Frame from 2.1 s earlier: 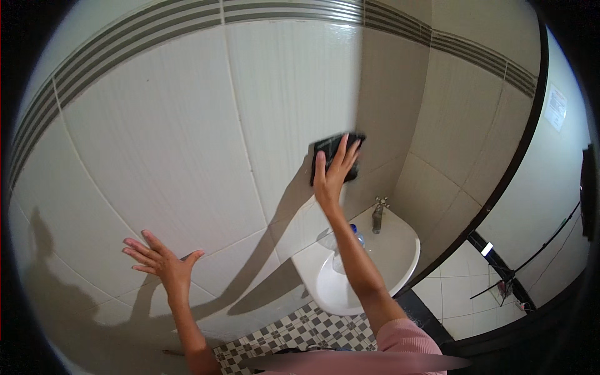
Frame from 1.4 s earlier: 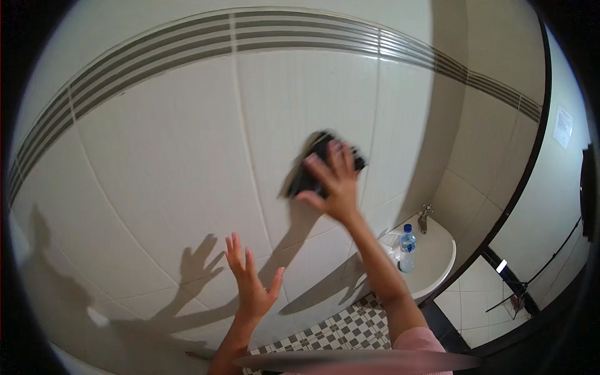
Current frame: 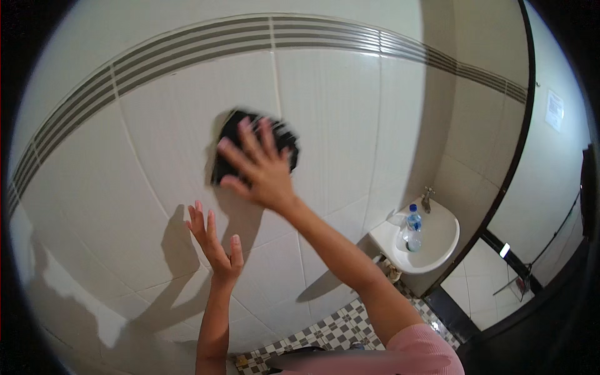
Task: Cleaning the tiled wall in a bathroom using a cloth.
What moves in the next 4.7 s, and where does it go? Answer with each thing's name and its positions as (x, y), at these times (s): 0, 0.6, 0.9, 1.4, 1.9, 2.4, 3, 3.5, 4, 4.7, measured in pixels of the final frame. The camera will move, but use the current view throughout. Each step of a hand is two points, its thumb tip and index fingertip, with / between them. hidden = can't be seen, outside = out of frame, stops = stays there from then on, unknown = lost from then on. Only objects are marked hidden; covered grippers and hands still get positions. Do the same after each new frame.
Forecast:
black cloth with grey stripes: (254, 149) (361, 188) (306, 221) (361, 206) (343, 164) (308, 206) (380, 205) (373, 218) (304, 225) (301, 196)
left hand: (232, 235)/(207, 211) (255, 204)/(240, 183) (255, 205)/(240, 185) (254, 203)/(238, 184) (253, 204)/(236, 185) (256, 204)/(238, 183) (258, 206)/(242, 184) (262, 206)/(244, 185) (257, 212)/(244, 187) (266, 221)/(239, 195)
right hand: (230, 178)/(228, 142) (353, 181)/(374, 171) (288, 241)/(292, 214) (350, 199)/(373, 191) (316, 178)/(339, 149) (283, 222)/(295, 193) (378, 195)/(391, 192) (369, 209)/(384, 205) (282, 243)/(288, 222) (278, 218)/(280, 190)

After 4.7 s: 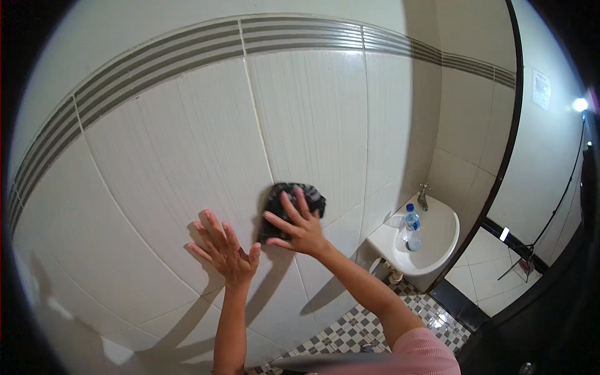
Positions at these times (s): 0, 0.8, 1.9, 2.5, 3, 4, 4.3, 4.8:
black cloth with grey stripes: (292, 212) (296, 126) (422, 125) (384, 142) (435, 101) (424, 159) (397, 181) (414, 131)
left hand: (257, 244)/(224, 221) (255, 243)/(217, 223) (332, 199)/(322, 169) (326, 195)/(317, 170) (330, 191)/(318, 170) stops
right hand: (270, 237)/(269, 208) (276, 161)/(271, 121) (405, 126)/(417, 112) (366, 161)/(376, 133) (433, 91)/(439, 91) (427, 146)/(429, 155) (394, 171)/(405, 173) (404, 122)/(418, 118)

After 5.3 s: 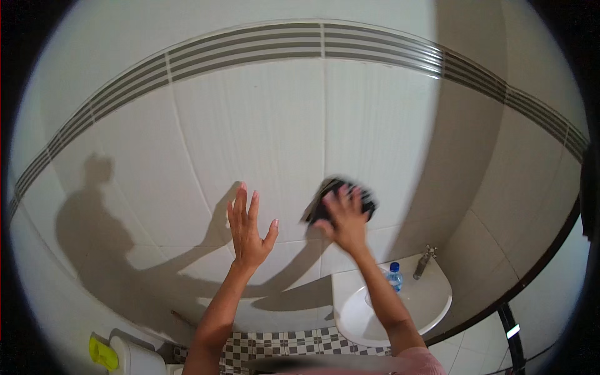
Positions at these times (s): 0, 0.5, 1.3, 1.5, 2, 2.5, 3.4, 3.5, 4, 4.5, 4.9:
black cloth with grey stripes: (340, 202) (274, 184) (224, 147) (170, 146) (102, 153) (87, 204) (108, 227) (101, 232) (186, 250) (128, 257) (191, 259)
left hand: (273, 220)/(256, 191) (212, 231)/(190, 210) (173, 232)/(168, 205) (187, 182)/(171, 142) (122, 158)/(106, 141) (93, 199)/(84, 200) (121, 226)/(108, 222) (110, 228)/(101, 229) (207, 256)/(192, 241) (132, 251)/(127, 257) (210, 264)/(193, 253)
right hand: (322, 218)/(333, 190) (255, 203)/(258, 174) (213, 162)/(213, 129) (174, 166)/(181, 130) (205, 195)/(198, 179) (205, 193)/(199, 177) (201, 193)/(195, 177) (203, 193)/(196, 176) (203, 193)/(199, 175) stops

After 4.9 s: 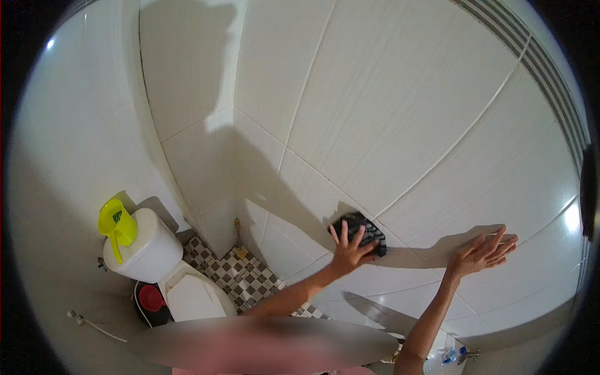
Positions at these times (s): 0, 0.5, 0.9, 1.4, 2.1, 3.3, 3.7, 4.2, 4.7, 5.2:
black cloth with grey stripes: (359, 234) (247, 159) (333, 231) (243, 167) (283, 192) (302, 178) (324, 232) (361, 213) (306, 209) (259, 191)
left hand: (375, 255)/(376, 237) (258, 157)/(241, 156) (355, 242)/(340, 225) (255, 167)/(238, 165) (300, 192)/(277, 187) (313, 182)/(291, 175) (338, 235)/(311, 225) (378, 235)/(374, 222) (322, 224)/(307, 203) (260, 181)/(248, 185)

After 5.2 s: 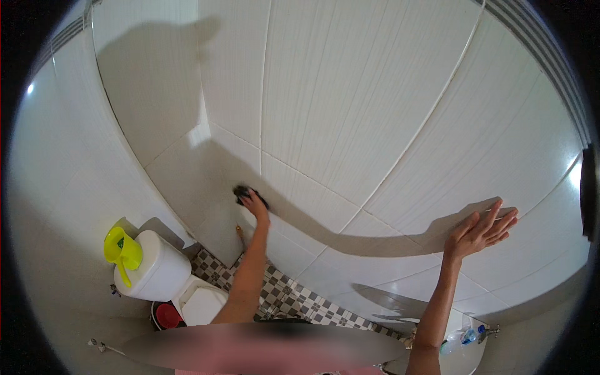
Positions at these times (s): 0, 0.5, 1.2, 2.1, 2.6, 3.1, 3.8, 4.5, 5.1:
black cloth with grey stripes: (249, 197) (247, 144) (300, 246) (329, 253) (336, 177) (417, 209) (466, 230) (467, 297) (456, 281)
left hand: (248, 187)/(239, 193) (264, 150)/(247, 143) (294, 234)/(293, 239) (329, 265)/(342, 263) (358, 203)/(347, 176) (382, 246)/(391, 184) (361, 190)/(350, 152) (366, 195)/(358, 157) (360, 192)/(351, 154)
right hand: (477, 213)/(498, 198) (477, 214)/(498, 199) (474, 214)/(495, 200) (472, 214)/(491, 200) (470, 210)/(490, 197) (387, 212)/(405, 194) (437, 221)/(467, 220) (467, 291)/(476, 298) (435, 271)/(459, 278)

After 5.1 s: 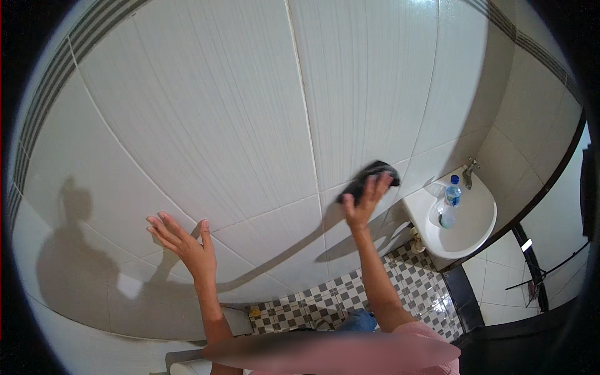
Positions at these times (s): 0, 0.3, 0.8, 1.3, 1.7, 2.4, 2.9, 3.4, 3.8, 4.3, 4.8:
black cloth with grey stripes: (369, 183) (338, 240) (330, 191) (382, 188) (365, 131) (312, 70) (430, 14) (461, 23) (447, 92) (409, 135) (280, 14)
right hand: (342, 196)/(367, 178) (345, 226)/(355, 232) (306, 206)/(327, 185) (371, 185)/(392, 180) (334, 154)/(347, 123) (279, 104)/(287, 56) (403, 10)/outside (443, 26)/(460, 12) (443, 79)/(459, 76) (391, 142)/(416, 121) (230, 44)/outside

